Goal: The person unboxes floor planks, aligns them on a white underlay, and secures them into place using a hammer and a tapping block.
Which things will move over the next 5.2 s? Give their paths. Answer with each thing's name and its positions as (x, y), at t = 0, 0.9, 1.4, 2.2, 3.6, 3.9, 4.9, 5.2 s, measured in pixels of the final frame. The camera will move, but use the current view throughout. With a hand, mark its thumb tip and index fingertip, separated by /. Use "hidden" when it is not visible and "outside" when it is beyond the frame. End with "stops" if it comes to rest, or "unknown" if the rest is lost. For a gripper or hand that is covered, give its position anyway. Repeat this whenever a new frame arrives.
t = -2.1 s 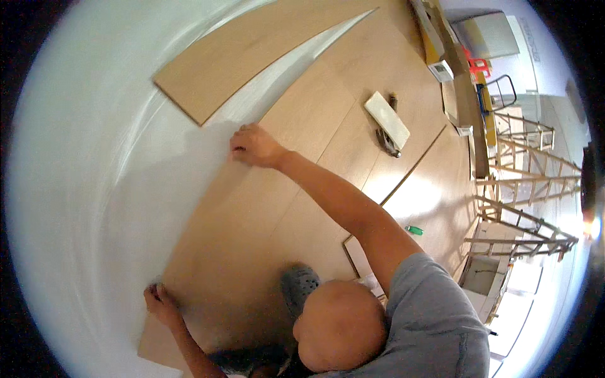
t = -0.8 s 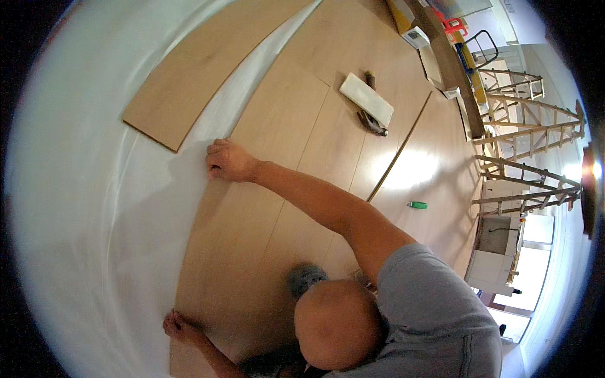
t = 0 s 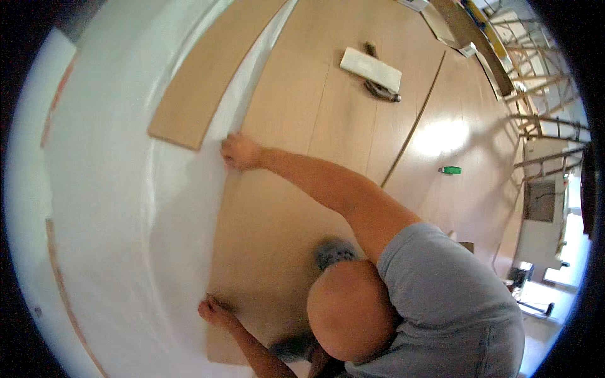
light wood floor plank: (262, 208) (255, 214) (264, 196) (250, 263) stops
white tapping block: (372, 70) (372, 70) (372, 70) (372, 70) (269, 218) (179, 297) (234, 349) (230, 342)
claw hammer: (378, 86) (378, 86) (378, 86) (378, 86) (300, 241) (284, 194) (433, 165) (472, 249)
left hand: (211, 299)/(209, 300) (208, 300)/(206, 299) (213, 299)/(209, 299) (275, 288)/(255, 281) (270, 250)/(254, 218) (196, 339)/(161, 314) (251, 366)/(219, 365) (248, 365)/(213, 363)
right hand: (228, 161)/(232, 157) (224, 168)/(226, 164) (237, 117)/(239, 91) (365, 97)/(369, 74) (315, 211)/(307, 190) (319, 187)/(298, 180) (434, 184)/(437, 171) (457, 248)/(465, 241)

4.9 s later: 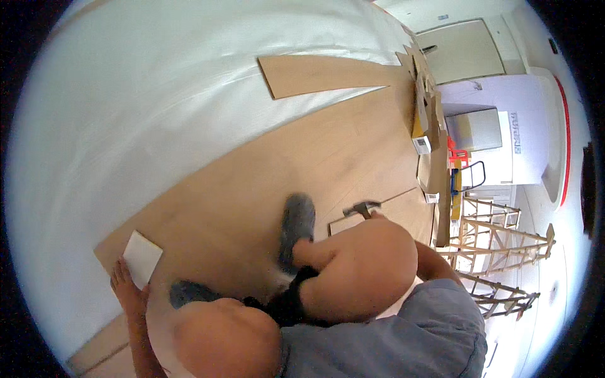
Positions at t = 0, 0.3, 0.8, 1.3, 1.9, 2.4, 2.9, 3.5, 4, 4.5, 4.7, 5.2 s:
white tapping block: (140, 260) (138, 251) (135, 258) (93, 265) (112, 262) (113, 250) (113, 251) (110, 256) (116, 241) (100, 225) (86, 257) (193, 92)
claw hammer: (371, 214) (378, 281) (414, 200) (283, 75) (56, 269) (64, 305) (60, 308) (56, 324) (86, 241) (382, 116) (380, 181) (362, 197)
left hand: (144, 289)/(119, 258) (144, 283)/(118, 250) (140, 280)/(110, 265) (111, 275)/(82, 271) (129, 259)/(108, 269) (131, 256)/(111, 263) (129, 256)/(111, 262) (128, 258)/(110, 264) (148, 241)/(131, 234) (110, 236)/(92, 230) (90, 255)/(67, 247) (150, 127)/(147, 72)
right hand: (364, 229)/(369, 225) (365, 280)/(371, 280) (405, 203)/(410, 195) (277, 86)/(279, 73) (61, 252)/(58, 249) (67, 290)/(69, 291) (62, 290)/(63, 292) (53, 299)/(50, 296) (100, 235)/(93, 227) (374, 111)/(382, 108) (373, 171)/(377, 174) (357, 190)/(358, 196)

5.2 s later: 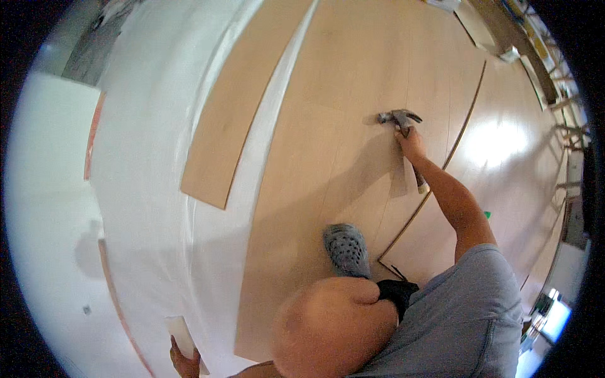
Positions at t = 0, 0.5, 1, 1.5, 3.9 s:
light wood floor plank: (234, 94) (234, 94) (234, 94) (234, 94) (287, 49)
white tapping block: (184, 342) (258, 160) (338, 74) outside outside
claw hammer: (408, 140) (412, 110) (422, 77) (419, 85) (403, 15)
left hand: (197, 349)/(171, 336) (207, 248)/(196, 207) (330, 103)/(327, 75) (325, 78)/(327, 68) (264, 84)/(245, 74)
right hand: (397, 133)/(406, 133) (398, 117)/(408, 115) (409, 99)/(417, 91) (416, 109)/(420, 100) (407, 34)/(415, 31)

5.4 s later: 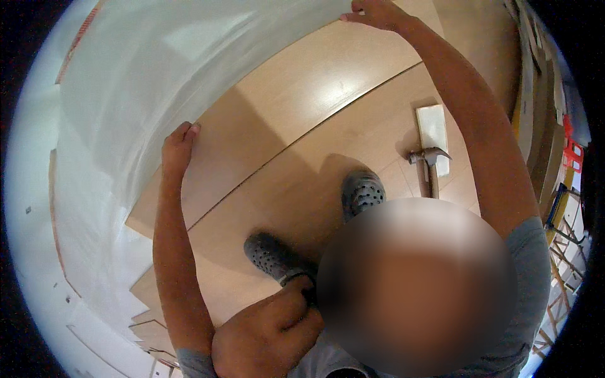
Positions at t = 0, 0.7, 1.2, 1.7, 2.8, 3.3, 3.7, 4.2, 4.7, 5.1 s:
light wood floor plank: (269, 113) (256, 126) (251, 127) (290, 102) (258, 128) (285, 112) (292, 103) (278, 111) (257, 123) (244, 125)
left hand: (197, 125)/(192, 134) (174, 155)/(173, 153) (145, 193)/(144, 193) (166, 165)/(164, 175) (211, 121)/(204, 128) (213, 140)/(208, 139) (196, 143)/(184, 142) (174, 168)/(164, 172) (171, 173)/(161, 175) (166, 166)/(160, 170)
right hand: (344, 18)/(360, 14) (310, 44)/(324, 38) (242, 84)/(259, 76) (301, 48)/(315, 47) (371, 19)/(374, 22) (352, 27)/(356, 26) (340, 34)/(349, 30) (338, 27)/(349, 26) (344, 22)/(352, 26) (344, 17)/(352, 16)

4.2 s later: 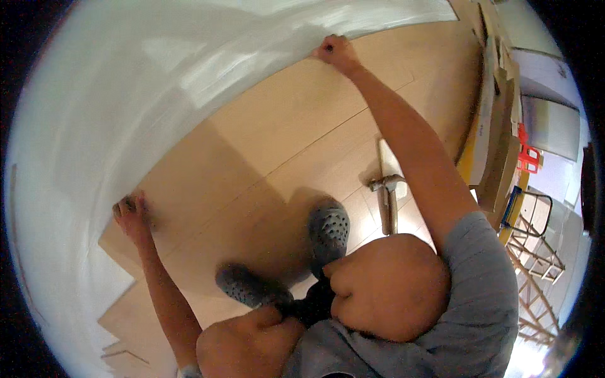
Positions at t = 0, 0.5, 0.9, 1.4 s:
light wood floor plank: (251, 142) (233, 154) (220, 156) (246, 139)
right hand: (313, 52)/(324, 51) (320, 47)/(328, 51) (321, 43)/(329, 41) (311, 55)/(322, 53)

